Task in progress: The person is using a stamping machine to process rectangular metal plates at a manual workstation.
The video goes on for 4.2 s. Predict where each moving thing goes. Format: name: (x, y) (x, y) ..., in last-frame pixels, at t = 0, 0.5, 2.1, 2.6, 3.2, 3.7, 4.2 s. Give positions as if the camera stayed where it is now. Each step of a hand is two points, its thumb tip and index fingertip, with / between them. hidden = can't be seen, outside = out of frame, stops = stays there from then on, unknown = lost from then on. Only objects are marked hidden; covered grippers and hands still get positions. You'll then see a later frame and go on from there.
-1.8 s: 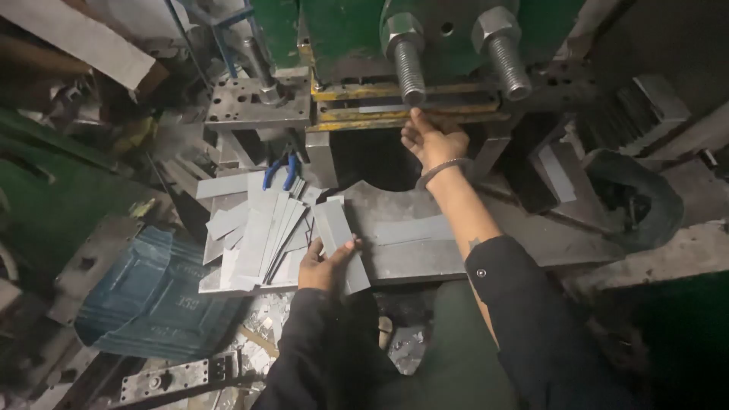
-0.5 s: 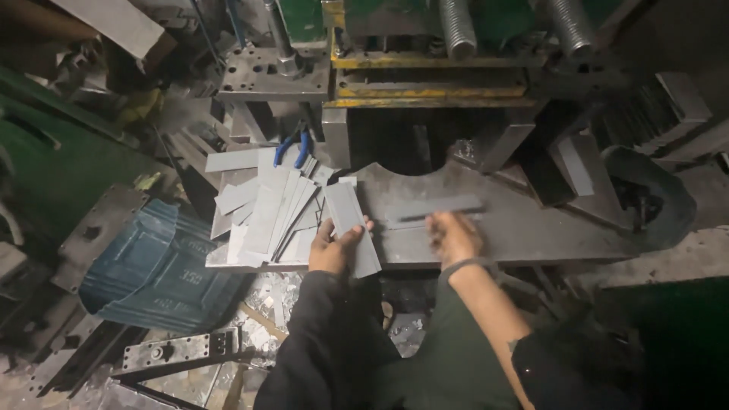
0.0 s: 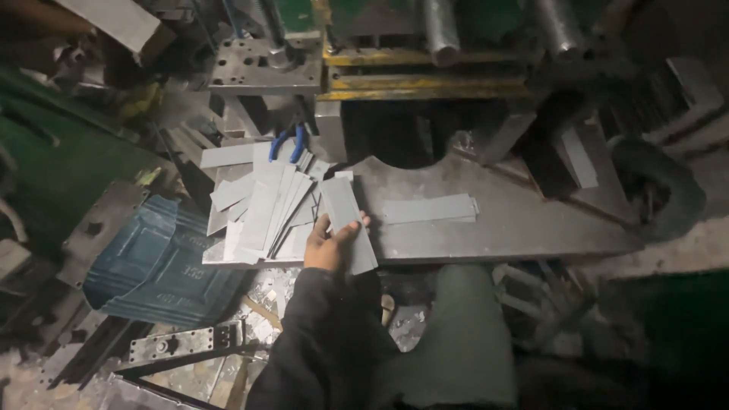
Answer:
bunch of grey metal plates: (347, 223) (345, 226) (335, 225) (354, 218) (371, 221) (367, 241) (364, 249)
left hand: (355, 226)/(344, 216) (354, 225)/(342, 215) (343, 217)/(336, 206) (354, 201)/(362, 200) (391, 215)/(357, 209) (370, 233)/(367, 223) (381, 240)/(364, 230)

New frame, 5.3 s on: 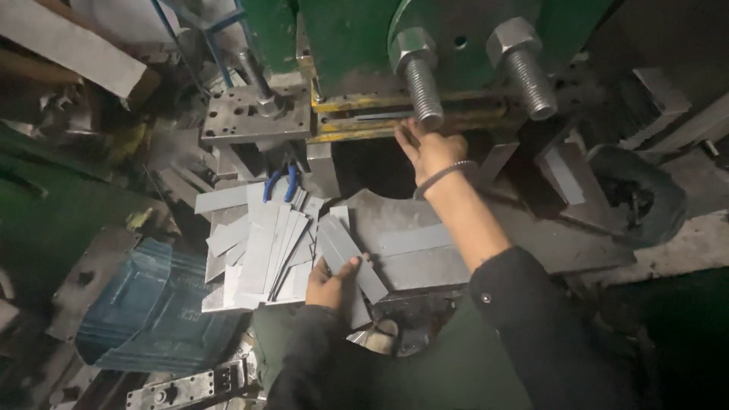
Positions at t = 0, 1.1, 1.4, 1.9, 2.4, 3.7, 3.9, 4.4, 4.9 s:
bunch of grey metal plates: (351, 261) (348, 261) (348, 261) (349, 261) (348, 255) (347, 256) (342, 256) (346, 245) (341, 250)
rectangular metal plate: (396, 115) (397, 116) (395, 115) (409, 177) (424, 242) stops
rectangular metal plate: hidden hidden hidden hidden (368, 245) (395, 120) (395, 120) (405, 132) (417, 146)
left hand: (363, 258)/(352, 255) (361, 255)/(351, 253) (361, 255)/(350, 254) (359, 256)/(347, 256) (364, 244)/(351, 237) (354, 244)/(348, 239) (337, 236)/(335, 237) (343, 243)/(342, 230) (364, 243)/(346, 233)
right hand: (418, 126)/(426, 123) (415, 123)/(432, 125) (416, 120)/(432, 124) (429, 121)/(442, 129) (424, 243)/(425, 251) (414, 123)/(421, 128) (413, 123)/(420, 128) (424, 134)/(435, 127) (421, 150)/(424, 151)

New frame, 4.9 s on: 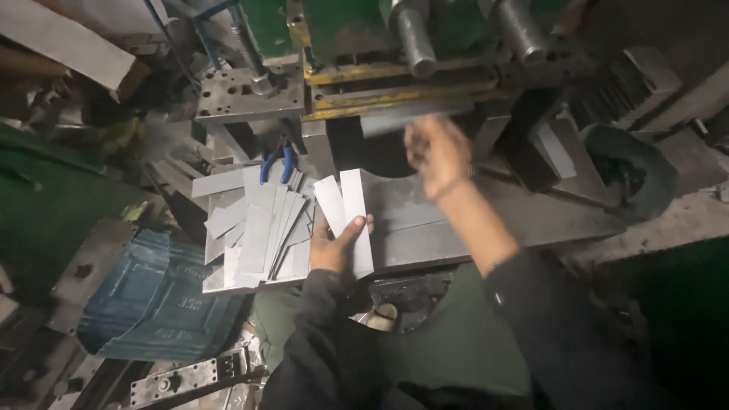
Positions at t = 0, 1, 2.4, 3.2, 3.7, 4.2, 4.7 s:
rectangular metal plate: (415, 116) (416, 215) (416, 215) (416, 215) hidden hidden hidden
rectangular metal plate: (357, 221) (419, 143) (392, 91) (394, 98) (422, 212) (428, 214) (428, 214)
left hand: (363, 216)/(345, 208) (339, 220)/(340, 210) (341, 220)/(341, 208) (341, 223)/(335, 209) (322, 216)/(329, 209) (327, 219)/(327, 215) (365, 230)/(359, 212)
right hand: (419, 121)/(421, 122) (426, 153)/(435, 152) (415, 98)/(428, 99) (421, 108)/(420, 102) (428, 216)/(430, 222) (398, 239)/(395, 217) (459, 207)/(467, 186)

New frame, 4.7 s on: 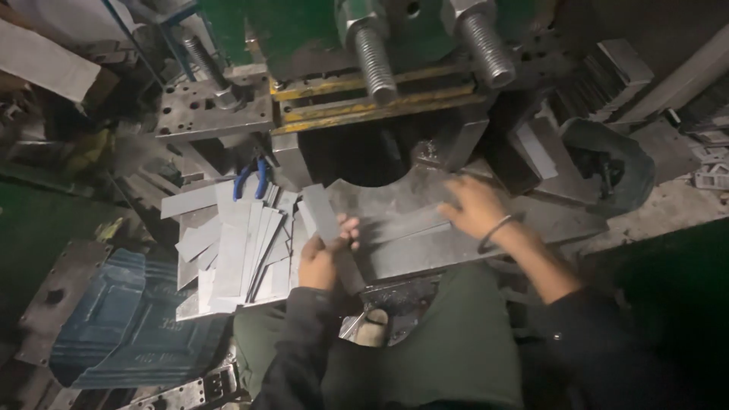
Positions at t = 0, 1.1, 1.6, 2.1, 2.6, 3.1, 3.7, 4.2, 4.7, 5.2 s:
bunch of grey metal plates: (328, 233) (316, 220) (316, 220) (316, 220) (316, 220) hidden hidden hidden hidden hidden
stack of grey metal plates: (408, 227) (414, 218) (414, 213) (406, 219) (328, 216) (330, 239) stops
rectangular metal plate: hidden hidden hidden hidden hidden (357, 235) (361, 92) (358, 91) (360, 91) (374, 142)
left hand: (346, 237)/(339, 218) (376, 226)/(374, 220) (374, 220)/(374, 216) (355, 234)/(349, 226) (356, 208)/(348, 220) (348, 234)/(340, 238) (336, 230)/(330, 233) stops
right hand: (440, 208)/(447, 186) (445, 219)/(433, 204) (443, 220)/(430, 195) (461, 218)/(462, 190) (448, 210)/(442, 191) (366, 228)/(369, 225) (411, 102)/(392, 95) (396, 113)/(411, 106) (396, 113)/(402, 105) (398, 111)/(411, 96)

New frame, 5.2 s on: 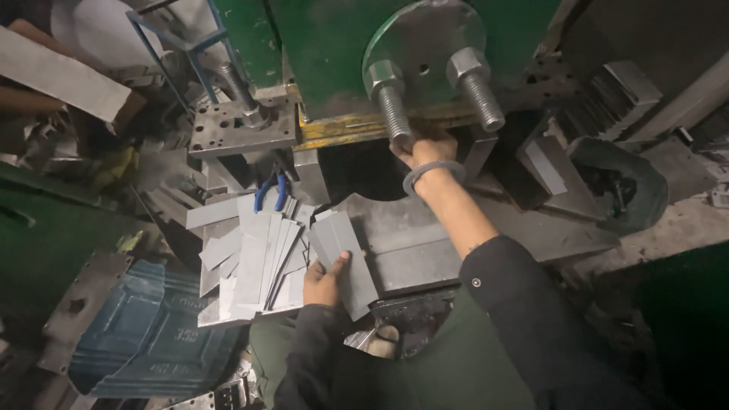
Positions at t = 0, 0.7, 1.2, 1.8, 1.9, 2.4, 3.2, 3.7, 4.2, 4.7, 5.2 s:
rectangular metal plate: (392, 168) (409, 235) (408, 241) (408, 241) (408, 241) (408, 241) (408, 241) hidden hidden hidden hidden
rectangular metal plate: hidden (341, 259) (365, 254) (372, 122) (374, 121) (375, 128) (394, 197) (406, 244) stops
rectangular metal plate: hidden hidden hidden hidden hidden hidden hidden hidden (358, 254) (383, 127) (376, 123)
left hand: (349, 251)/(343, 255) (334, 251)/(331, 255) (355, 253)/(349, 257) (344, 251)/(342, 244) (344, 250)/(342, 244) (336, 252)/(335, 250) (336, 261)/(316, 256) (336, 252)/(331, 249) (354, 260)/(348, 262) (337, 249)/(342, 241) (337, 251)/(341, 243)
right hand: (413, 138)/(426, 123) (412, 244)/(416, 243) (374, 252)/(371, 250) (394, 125)/(401, 122) (394, 129)/(403, 125) (398, 128)/(410, 128) (409, 126)/(413, 125) (414, 246)/(419, 251) (366, 257)/(369, 250) (404, 134)/(407, 132) (397, 126)/(408, 127)

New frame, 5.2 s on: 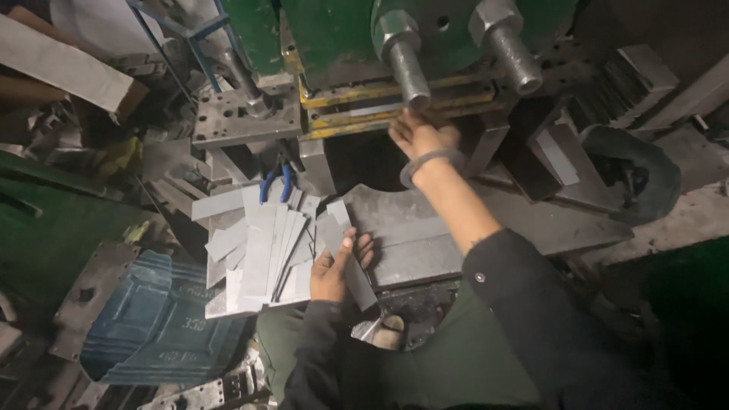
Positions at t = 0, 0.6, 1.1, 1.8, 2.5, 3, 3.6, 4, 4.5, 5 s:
rectangular metal plate: (385, 108) (389, 109) (404, 158) (425, 228) (416, 228) (416, 228) (416, 228) (416, 228) (416, 228) hidden
rectangular metal plate: hidden hidden hidden (351, 257) (404, 127) (381, 105) (386, 105) (403, 159) (423, 226) (417, 233)
left hand: (347, 239)/(351, 231) (338, 242)/(344, 234) (338, 244)/(347, 232) (337, 245)/(337, 238) (348, 229)/(344, 221) (355, 236)/(349, 226) (356, 237)/(351, 224) (357, 238)/(351, 225) (349, 235)/(345, 226) (357, 249)/(326, 240)
right hand: (408, 111)/(418, 112) (414, 116)/(423, 114) (422, 122)/(438, 109) (431, 234)/(433, 241) (414, 131)/(421, 132) (401, 110)/(410, 109) (414, 113)/(427, 109) (422, 109)/(425, 102) (426, 231)/(433, 229) (420, 247)/(414, 221)

